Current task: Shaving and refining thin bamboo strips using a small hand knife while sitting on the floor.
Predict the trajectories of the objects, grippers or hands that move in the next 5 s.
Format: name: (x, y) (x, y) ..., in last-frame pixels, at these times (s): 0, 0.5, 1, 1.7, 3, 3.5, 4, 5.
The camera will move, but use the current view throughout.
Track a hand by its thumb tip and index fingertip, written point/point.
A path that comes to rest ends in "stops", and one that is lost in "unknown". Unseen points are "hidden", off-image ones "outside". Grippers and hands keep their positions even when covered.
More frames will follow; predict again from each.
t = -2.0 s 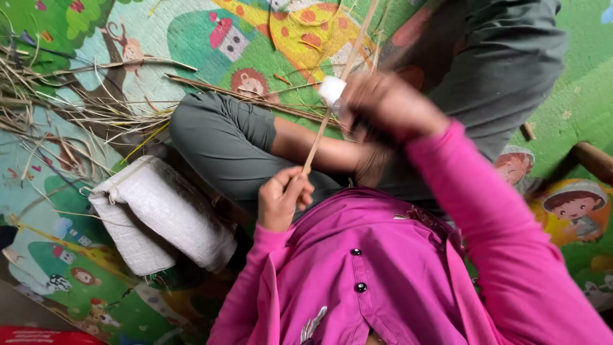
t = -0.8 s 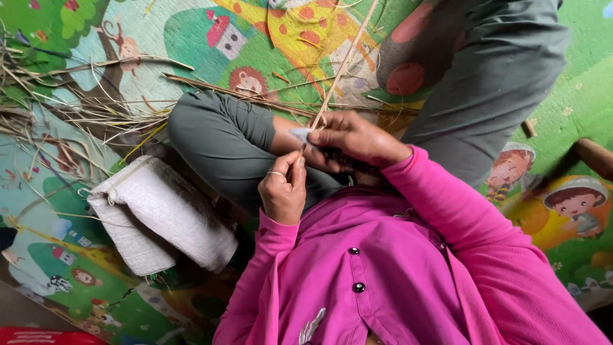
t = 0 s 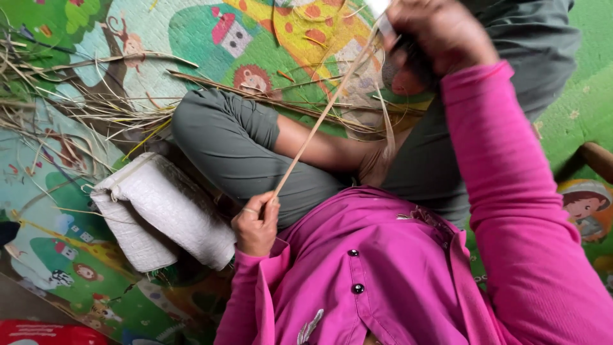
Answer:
long thin bamboo strip: (311, 134) (334, 113) (322, 138) (313, 140) (269, 128) outside (102, 208) (310, 129)
small black-handled knife: (402, 46) (338, 156) (361, 117) (405, 46) hidden hidden (464, 17) (409, 53)
left hand: (275, 203)/(273, 196) (316, 156)/(321, 165) (301, 184)/(308, 184) (271, 216)/(276, 209) (183, 209)/(187, 203) (19, 251)/(23, 247) unknown
right hand: (393, 8)/(388, 24) (325, 143)/(328, 152) (342, 95)/(349, 108) (391, 22)/(386, 42) unknown

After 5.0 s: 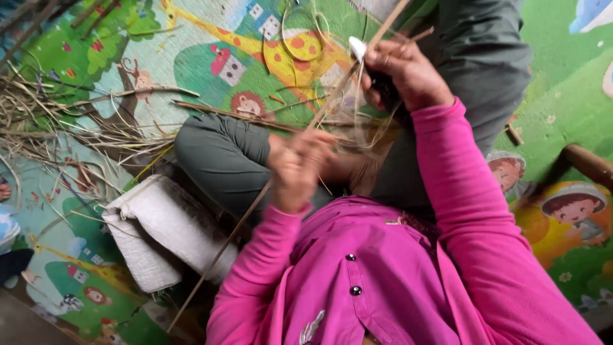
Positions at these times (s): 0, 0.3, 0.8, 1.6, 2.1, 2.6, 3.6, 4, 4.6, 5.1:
long thin bamboo strip: (297, 149) (320, 115) (317, 127) (296, 150) (273, 155) (316, 145) (288, 173) (269, 139) (313, 147) (300, 156)
small black-handled knife: (378, 81) (365, 96) (344, 128) (393, 57) (356, 113) (342, 141) (412, 50) (375, 96) (341, 152) (395, 96)
left hand: (325, 147)/(331, 134) (307, 139)/(315, 136) (309, 148)/(314, 142) (252, 228)/(257, 218) (256, 199)/(259, 180) (296, 180)/(300, 163) (241, 240)/(251, 226) (250, 200)/(253, 186) (295, 181)/(296, 169) (256, 214)/(262, 200)
right hand: (368, 59)/(364, 67) (353, 78)/(350, 82) (329, 113)/(339, 123) (381, 30)/(375, 38) (346, 92)/(344, 104) (335, 130)/(322, 127) (416, 19)/(408, 26) (368, 78)/(362, 79) (333, 136)/(329, 142) (388, 71)/(369, 66)

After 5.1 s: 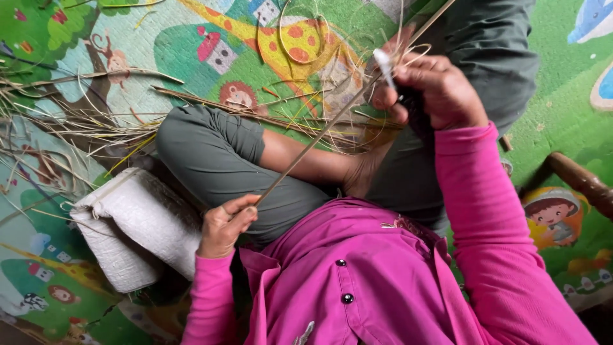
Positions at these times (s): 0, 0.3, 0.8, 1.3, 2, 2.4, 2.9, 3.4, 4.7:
long thin bamboo strip: (302, 155) (276, 163) (304, 128) (300, 145) (288, 151) (260, 153) (298, 131) (289, 142) (312, 115)
small black-handled knife: (407, 98) (461, 59) (318, 169) (335, 147) (395, 87) (452, 55) (311, 165) (345, 109) (326, 153)
left hand: (251, 214)/(257, 199) (223, 223)/(229, 210) (288, 154)/(291, 150) (293, 159)/(295, 152) (251, 192)/(252, 185) (224, 203)/(224, 196) (285, 159)/(285, 156) (269, 174)/(271, 168) (295, 146)/(301, 148)
right hand: (402, 70)/(381, 64) (467, 4)/(457, 13) (312, 151)/(297, 142) (327, 128)/(324, 131) (385, 60)/(376, 66) outside/(444, 1) (301, 149)/(293, 149) (335, 88)/(334, 97) (314, 137)/(311, 142)

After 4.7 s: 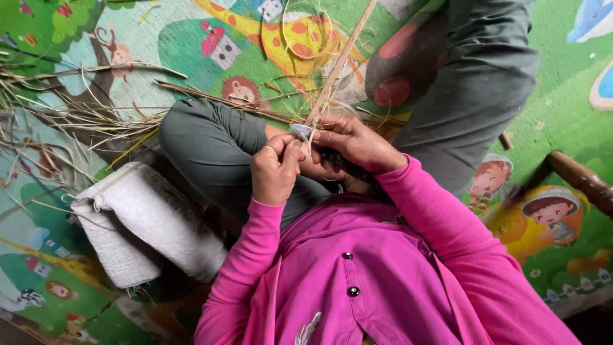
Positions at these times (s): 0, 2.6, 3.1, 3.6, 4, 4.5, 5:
long thin bamboo strip: (314, 113) (223, 111) (235, 108) (238, 105) (238, 108) (231, 113) (236, 120)
small black-handled knife: (328, 151) hidden hidden hidden hidden hidden (394, 153)
left hand: (297, 144)/(303, 146) (218, 169)/(222, 163) (225, 162)/(228, 157) (227, 162)/(230, 156) (226, 162)/(231, 157) (223, 166)/(227, 162) (231, 157)/(237, 151)
right hand: (316, 135)/(313, 141) (377, 33)/(372, 13) (329, 61)/(307, 35) outside outside (346, 17)/(347, 24) (338, 113)/(345, 105)

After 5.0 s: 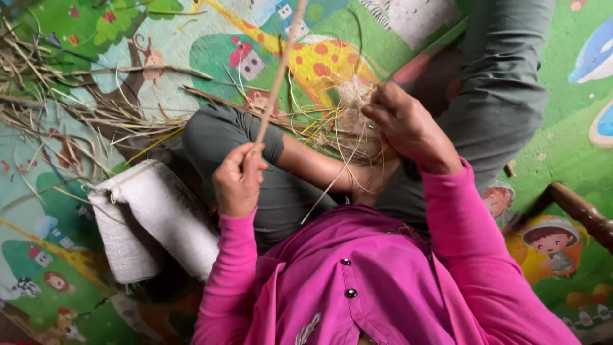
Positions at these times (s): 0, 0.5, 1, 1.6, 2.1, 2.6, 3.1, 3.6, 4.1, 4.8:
long thin bamboo strip: (265, 120) (324, 124) (331, 126) (337, 128) (337, 149) (323, 163) (308, 165) (283, 178) (326, 134) (315, 165)
small black-handled knife: (407, 163) (356, 162) (348, 164) (352, 167) (365, 159) (387, 129) (395, 107) (425, 84) (333, 176) (363, 146)
left hand: (256, 153)/(262, 149) (314, 146)/(319, 146) (320, 142)/(324, 145) (325, 145)/(329, 151) (325, 165)/(328, 171) (294, 200)/(300, 204) (267, 219)/(271, 215) (218, 249)/(224, 244) (308, 167)/(308, 167) (303, 181)/(306, 177)
right hand: (358, 121)/(364, 115) (344, 146)/(340, 149) (335, 140)/(319, 127) (342, 150)/(326, 131) (354, 146)/(345, 148) (376, 113)/(377, 122) (383, 86)/(377, 91) (413, 54)/(407, 56) (326, 158)/(311, 146) (352, 130)/(353, 136)

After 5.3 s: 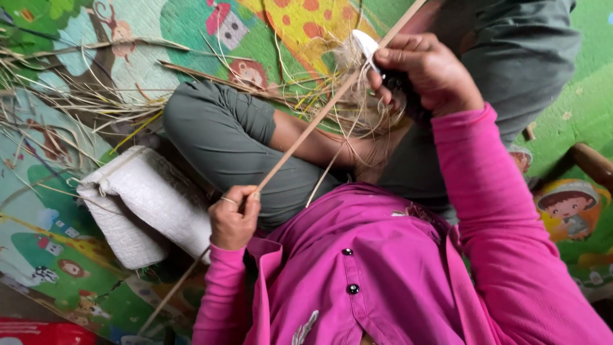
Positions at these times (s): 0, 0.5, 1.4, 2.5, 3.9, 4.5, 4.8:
long thin bamboo strip: (287, 155) (235, 148) (296, 137) (266, 137) (290, 157) (321, 147) (325, 148)
small black-handled knife: (391, 77) (373, 94) (345, 122) (457, 45) (461, 43) (351, 150) (380, 119)
left hand: (254, 195)/(254, 191) (203, 218)/(202, 211) (283, 158)/(285, 154) (244, 188)/(244, 178) (238, 216)/(246, 206) (312, 159)/(318, 147) (290, 189)/(298, 173)

